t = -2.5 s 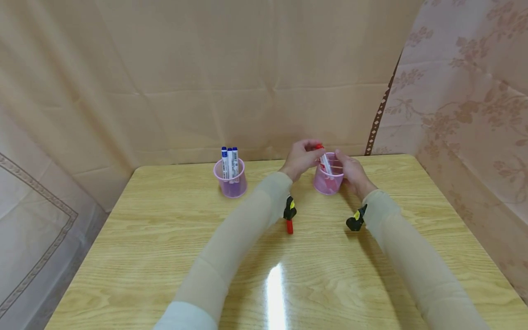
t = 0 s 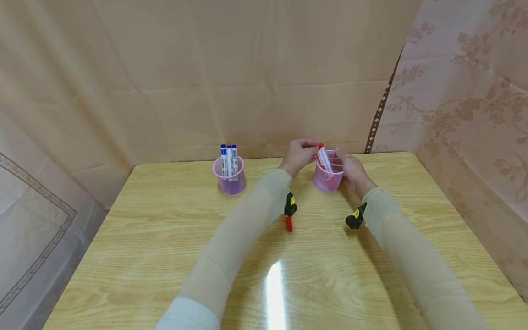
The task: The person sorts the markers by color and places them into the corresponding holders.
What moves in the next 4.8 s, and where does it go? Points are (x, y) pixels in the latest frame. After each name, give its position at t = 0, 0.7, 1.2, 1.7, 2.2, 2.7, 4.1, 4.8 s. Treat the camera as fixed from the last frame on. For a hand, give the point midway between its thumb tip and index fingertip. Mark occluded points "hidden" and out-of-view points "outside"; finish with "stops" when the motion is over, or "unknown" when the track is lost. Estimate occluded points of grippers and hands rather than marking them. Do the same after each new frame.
white marker with red cap: (289, 220) (289, 220) (289, 220) (286, 209) (282, 214) (281, 215) (284, 217) (285, 216)
left hand: (320, 146) (313, 158) (299, 180) (291, 191) (288, 200) stops

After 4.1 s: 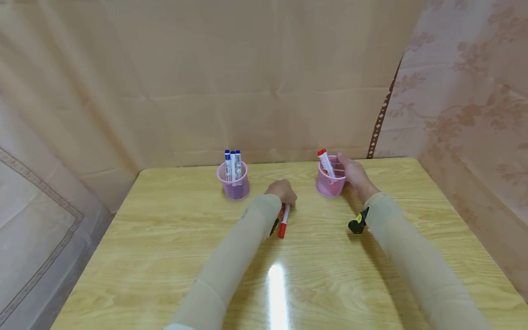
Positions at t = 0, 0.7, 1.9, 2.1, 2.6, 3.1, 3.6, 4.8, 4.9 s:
white marker with red cap: (285, 219) (284, 219) (306, 213) (310, 206) (318, 187) (322, 180) (322, 173) (313, 152) (313, 153)
left hand: (291, 204) (290, 204) (319, 199) (322, 187) (323, 166) (326, 158) (322, 151) (306, 132) (306, 132)

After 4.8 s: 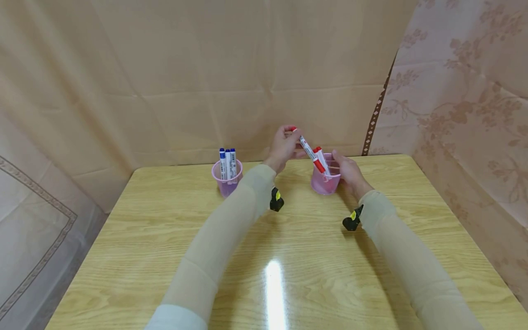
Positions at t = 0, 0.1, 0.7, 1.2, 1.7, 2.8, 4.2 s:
white marker with red cap: (309, 150) (309, 151) (307, 149) (309, 150) (312, 154) (317, 160) (321, 164)
left hand: (301, 130) (301, 130) (297, 129) (300, 131) (304, 134) (315, 146) (319, 153)

